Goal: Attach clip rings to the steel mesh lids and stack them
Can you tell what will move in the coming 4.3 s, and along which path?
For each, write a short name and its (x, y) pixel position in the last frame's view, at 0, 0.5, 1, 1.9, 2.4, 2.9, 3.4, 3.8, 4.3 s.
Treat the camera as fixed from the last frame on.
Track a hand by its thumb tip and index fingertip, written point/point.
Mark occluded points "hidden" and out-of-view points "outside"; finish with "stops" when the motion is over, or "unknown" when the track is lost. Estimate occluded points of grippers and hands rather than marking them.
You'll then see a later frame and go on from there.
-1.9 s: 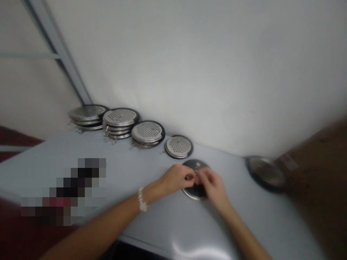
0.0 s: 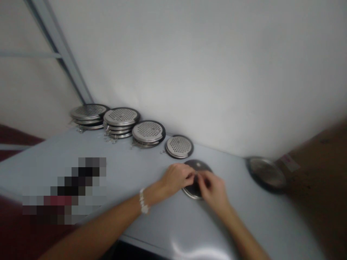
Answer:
left hand: (192, 176)/(193, 177) (194, 174)/(194, 175) (199, 173)/(198, 174) (197, 176)/(196, 178) (199, 176)/(197, 179) (198, 173)/(198, 176) stops
right hand: (199, 177)/(195, 177) (200, 172)/(198, 179) (201, 171)/(199, 179) (199, 171)/(197, 180) (201, 170)/(199, 179) (201, 170)/(199, 179) (200, 173)/(197, 183) stops

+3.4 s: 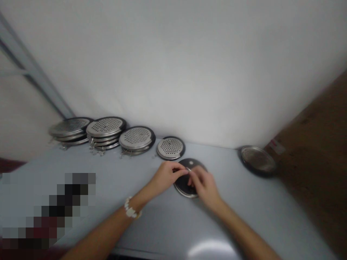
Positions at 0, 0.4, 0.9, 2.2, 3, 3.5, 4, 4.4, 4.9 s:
small metal clip ring: (189, 170) (188, 171) (188, 170) (188, 169) (194, 189) (195, 188) (197, 186) stops
left hand: (188, 171)/(189, 174) (188, 172)/(188, 174) (188, 172)/(187, 174) (189, 170)/(189, 169) (193, 190)/(192, 191) (188, 189)/(188, 193) (187, 187)/(190, 190) stops
right hand: (191, 172)/(190, 182) (191, 172)/(191, 182) (190, 172)/(190, 182) (189, 171)/(188, 173) (198, 190)/(196, 194) (198, 192)/(195, 197) (202, 189)/(199, 193) stops

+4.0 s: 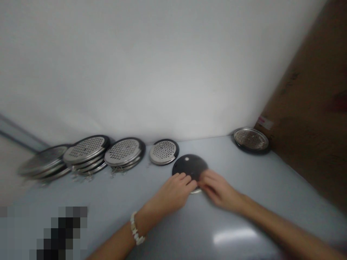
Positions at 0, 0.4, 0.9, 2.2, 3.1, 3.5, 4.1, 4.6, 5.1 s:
small metal clip ring: (198, 184) (198, 183) (198, 182) (200, 184) hidden hidden (200, 175) (202, 176) (203, 175)
left hand: (188, 188)/(192, 190) (188, 188)/(191, 192) (188, 187)/(192, 192) (194, 185)/(193, 189) (192, 185)/(192, 186) (195, 182)/(194, 185) (196, 181)/(194, 184) stops
right hand: (202, 186)/(200, 191) (203, 187)/(199, 191) (203, 186)/(199, 191) (205, 180)/(203, 185) (209, 177)/(204, 172) (209, 175)/(206, 170) (202, 174)/(201, 175) (202, 176)/(204, 178) (206, 175)/(204, 175)

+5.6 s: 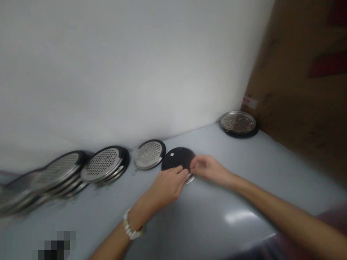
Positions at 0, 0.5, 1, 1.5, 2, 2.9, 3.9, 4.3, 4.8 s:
left hand: (186, 178)/(185, 181) (185, 177)/(185, 181) (183, 180)/(186, 180) (183, 180)/(187, 180) (190, 171)/(187, 179) (186, 172)/(185, 178) (187, 173)/(185, 180) (186, 173)/(184, 178) (189, 171)/(186, 177)
right hand: (190, 172)/(192, 169) (192, 172)/(194, 169) (191, 171)/(195, 170) (193, 170)/(193, 170) (193, 170)/(193, 170) (190, 168)/(192, 166) (189, 168)/(193, 167) (191, 168)/(193, 166) (191, 164)/(193, 163)

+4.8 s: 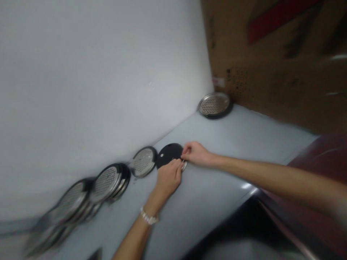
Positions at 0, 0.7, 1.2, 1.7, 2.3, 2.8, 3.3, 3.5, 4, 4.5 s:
steel mesh lid assembly with black back: (171, 160) (171, 160) (171, 160) (171, 161) (172, 161) (162, 160) (141, 160) stops
perforated steel lid: (214, 104) (214, 104) (214, 104) (214, 104) (214, 104) (214, 104) (214, 104) (214, 104) (193, 140) (177, 166)
black round base: (217, 112) (217, 112) (217, 112) (217, 112) (217, 112) (217, 112) (217, 112) (217, 112) (206, 133) (190, 150)
left hand: (182, 164)/(182, 169) (184, 163)/(181, 163) (186, 167)/(182, 166) (185, 164)/(182, 165) (187, 166)/(182, 165) (161, 171)/(158, 162) (138, 176)/(131, 179) (137, 185)/(130, 187) (153, 166)/(149, 162) (166, 173)/(164, 161)
right hand: (182, 157)/(183, 156) (182, 157)/(184, 154) (184, 159)/(184, 156) (183, 160)/(185, 156) (179, 156)/(185, 151) (148, 197)/(143, 198) (197, 147)/(190, 140) (219, 124)/(218, 115) (208, 130)/(208, 130) (185, 143)/(180, 145)

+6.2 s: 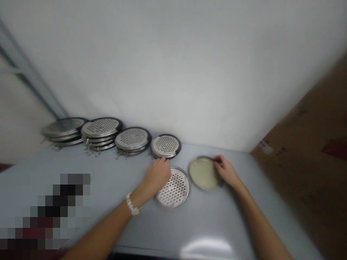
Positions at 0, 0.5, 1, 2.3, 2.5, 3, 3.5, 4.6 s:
perforated steel lid: (173, 187) (151, 191) stops
pale green round tray: (205, 173) (206, 176) (192, 188) (190, 202) stops
thin steel mesh disc: (173, 188) (168, 179) (168, 179) (174, 163) (179, 171) (191, 191) (190, 200) (192, 200)
left hand: (170, 168)/(170, 170) (196, 196)/(198, 185) (186, 177)/(182, 180) (168, 155)/(166, 157) (177, 164)/(173, 165) (186, 184)/(188, 180) (182, 185)/(186, 182) (187, 204)/(190, 187)
right hand: (216, 163)/(214, 160) (214, 163)/(212, 161) (226, 160)/(224, 157) (195, 171)/(195, 171) (202, 164)/(200, 167) (205, 162)/(204, 167) (206, 162)/(205, 168) (203, 164)/(203, 170)

